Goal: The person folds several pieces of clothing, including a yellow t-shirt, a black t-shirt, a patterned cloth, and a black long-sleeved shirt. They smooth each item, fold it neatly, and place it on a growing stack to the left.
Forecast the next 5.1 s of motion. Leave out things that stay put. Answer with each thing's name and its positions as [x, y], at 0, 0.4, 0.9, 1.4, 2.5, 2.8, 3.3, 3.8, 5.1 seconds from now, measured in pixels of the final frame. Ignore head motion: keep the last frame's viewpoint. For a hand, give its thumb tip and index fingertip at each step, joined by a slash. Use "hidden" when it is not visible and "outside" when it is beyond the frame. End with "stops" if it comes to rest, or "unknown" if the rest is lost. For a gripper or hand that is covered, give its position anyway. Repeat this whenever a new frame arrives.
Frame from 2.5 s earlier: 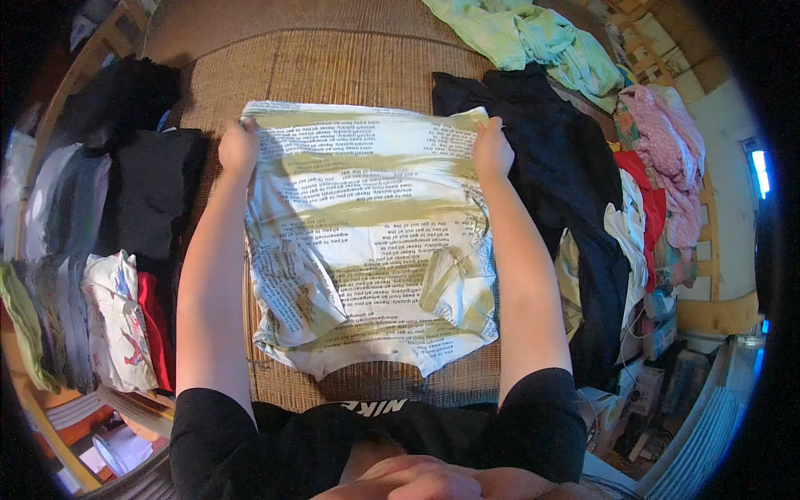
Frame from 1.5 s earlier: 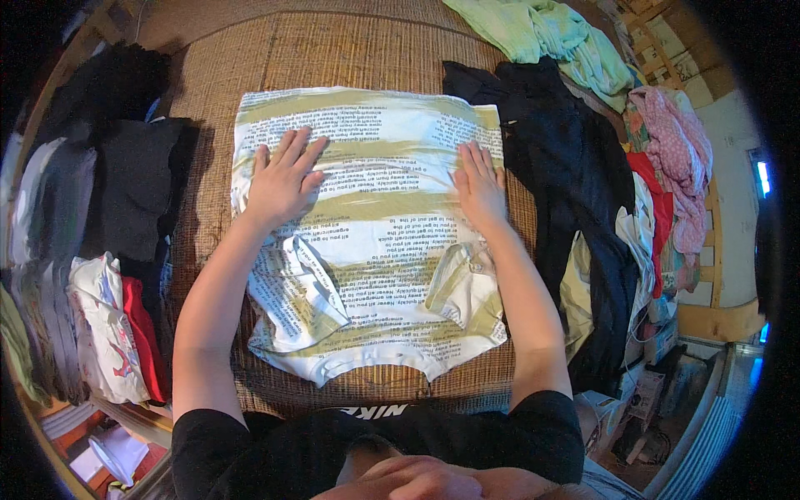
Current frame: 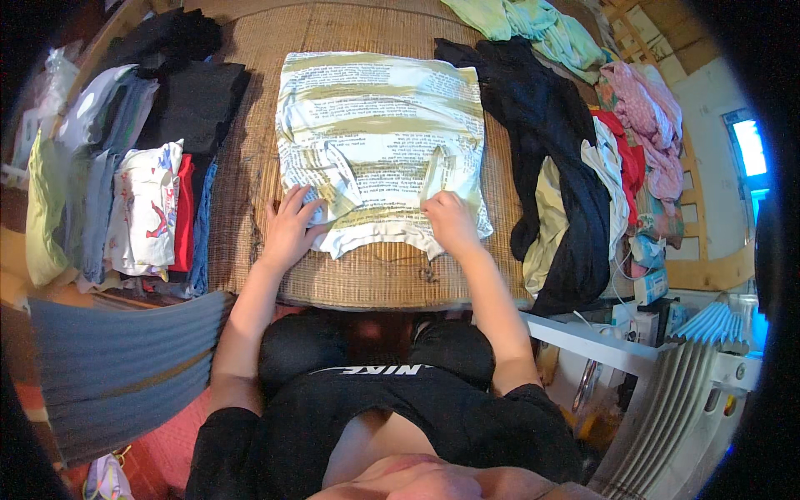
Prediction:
white and olive text-print t-shirt: [381, 147] [381, 149] [370, 170] [369, 147] [367, 147] [366, 180] [372, 163] [371, 157] [384, 160]
left hand: [324, 229]/[319, 203] [302, 244]/[307, 218] [275, 249]/[284, 243] [276, 154]/[270, 153] [274, 209]/[284, 194] [267, 240]/[269, 231] [276, 131]/[268, 134] [276, 126]/[258, 130] [331, 126]/[326, 113]
right hand: [429, 214]/[427, 210] [467, 247]/[474, 217] [475, 251]/[472, 242] [467, 169]/[470, 175] [460, 213]/[456, 200] [471, 242]/[474, 235] [471, 136]/[474, 142] [474, 132]/[483, 139] [354, 239]/[374, 191]

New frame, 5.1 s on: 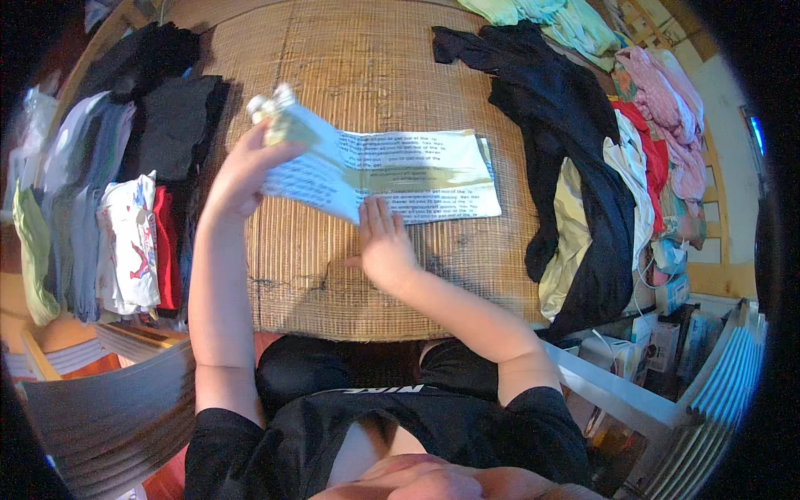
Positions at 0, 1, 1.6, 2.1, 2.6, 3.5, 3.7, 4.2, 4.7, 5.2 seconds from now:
white and olive text-print t-shirt: [372, 175] [421, 176] [427, 178] [428, 174] [382, 184] [380, 209] [377, 214] [75, 265] [113, 266] [116, 258]
left hand: [301, 145]/[298, 127] [346, 154]/[335, 145] [380, 146]/[370, 145] [388, 144]/[378, 130] [322, 201]/[327, 193] [330, 212]/[317, 211] [339, 212]/[333, 205] [112, 307]/[109, 298] [150, 292]/[154, 277] [340, 248]/[342, 239]
right hand: [347, 263]/[367, 207] [476, 181]/[494, 183] [470, 158]/[498, 154] [460, 142]/[469, 139] [456, 202]/[456, 193] [431, 226]/[450, 214] [425, 220]/[431, 205] [124, 170]/[128, 155] [137, 197]/[143, 185] [404, 158]/[404, 159]

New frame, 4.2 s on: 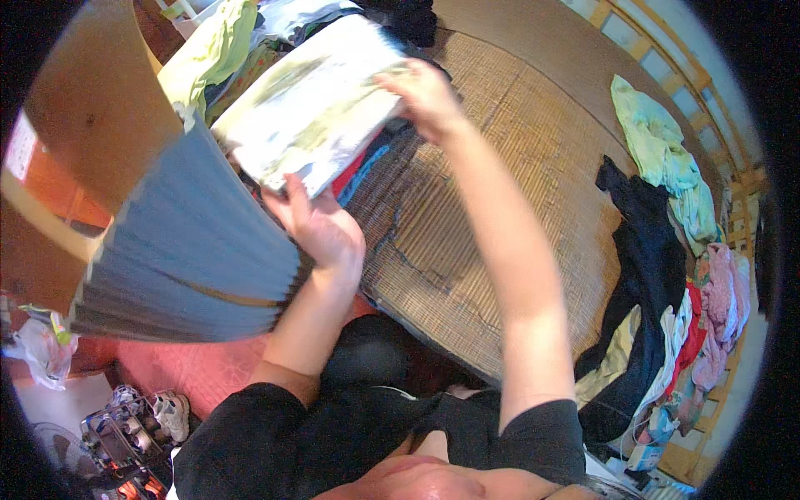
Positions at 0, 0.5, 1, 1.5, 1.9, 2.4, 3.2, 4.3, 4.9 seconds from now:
white and olive text-print t-shirt: [312, 110] [284, 142] [297, 141] stops
black t-shirt: [648, 269] [648, 269] [648, 269] [649, 269] [645, 295] [553, 254] [554, 264] [568, 310] [529, 291]
left hand: [290, 173]/[279, 163] [325, 192]/[328, 183] [513, 273]/[517, 268] [528, 342]/[529, 339] [512, 275]/[513, 274] [468, 205]/[482, 204] [485, 217]/[491, 214] [509, 223]/[514, 222] [456, 208]/[472, 192]
right hand: [376, 87]/[378, 78] [335, 111]/[342, 106] [541, 239]/[538, 240] [638, 288]/[654, 280] [621, 201]/[621, 205] [468, 292]/[481, 282] [483, 317]/[496, 293] [605, 317]/[605, 278] [606, 292]/[605, 288]

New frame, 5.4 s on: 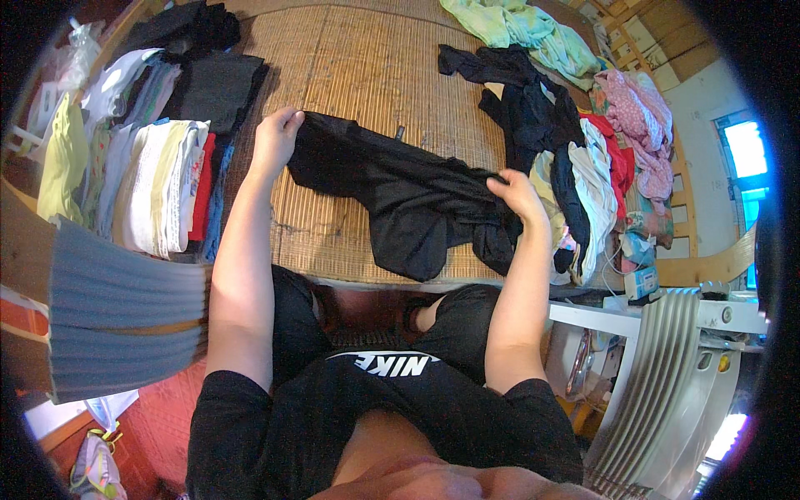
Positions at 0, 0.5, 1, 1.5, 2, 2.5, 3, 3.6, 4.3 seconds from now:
black t-shirt: [410, 187] [419, 183] outside [397, 59] [390, 127] [390, 122] [388, 116] [385, 130] [380, 136]
left hand: [303, 113]/[296, 118] [273, 138]/[273, 131] unknown
right hand: [487, 184]/[494, 182] [531, 166]/[533, 162] [635, 13]/[637, 10] [513, 145]/[507, 135] [477, 222]/[485, 208] [448, 223]/[454, 211] [439, 215]/[445, 212] [352, 226]/[354, 217] [295, 261]/[286, 227]

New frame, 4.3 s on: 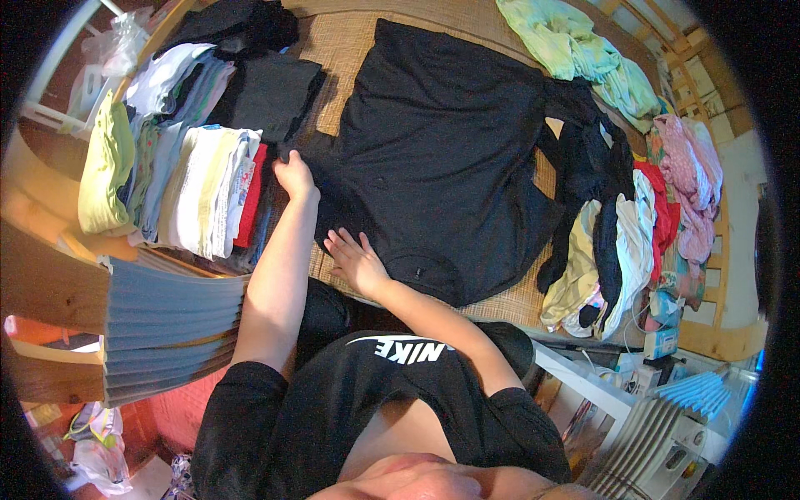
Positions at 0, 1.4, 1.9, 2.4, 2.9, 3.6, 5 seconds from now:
black t-shirt: [431, 162] [439, 160] [443, 156] [445, 156] [444, 160] [437, 164] [444, 175]
left hand: [293, 149]/[291, 150] [349, 142]/[352, 129] [495, 240]/[506, 213] [481, 237]/[489, 225] [479, 207]/[475, 190] [343, 108]/[334, 112] [335, 240]/[349, 228]
right hand: [334, 274]/[328, 241] [460, 177]/[458, 173] [555, 226]/[564, 227] [507, 224]/[507, 213] [532, 190]/[538, 186] [545, 170]/[549, 176] [503, 281]/[501, 259]

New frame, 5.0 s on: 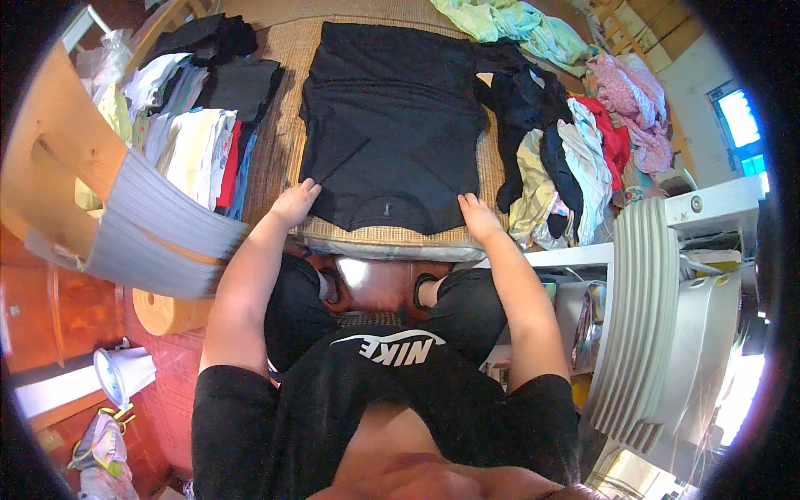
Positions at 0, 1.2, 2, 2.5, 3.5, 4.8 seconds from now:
black t-shirt: [391, 129] [388, 119] [387, 111] [389, 109] [388, 104] [383, 146]
left hand: [305, 202]/[316, 190] [298, 161]/[299, 158] [312, 103]/[299, 111] [322, 110]/[314, 96] [308, 140]/[302, 117] [282, 213]/[285, 204]
right hand: [467, 216]/[461, 197] [478, 189]/[477, 183] [467, 123]/[476, 130] [460, 118]/[474, 116] [468, 156]/[476, 144] [484, 227]/[484, 216]

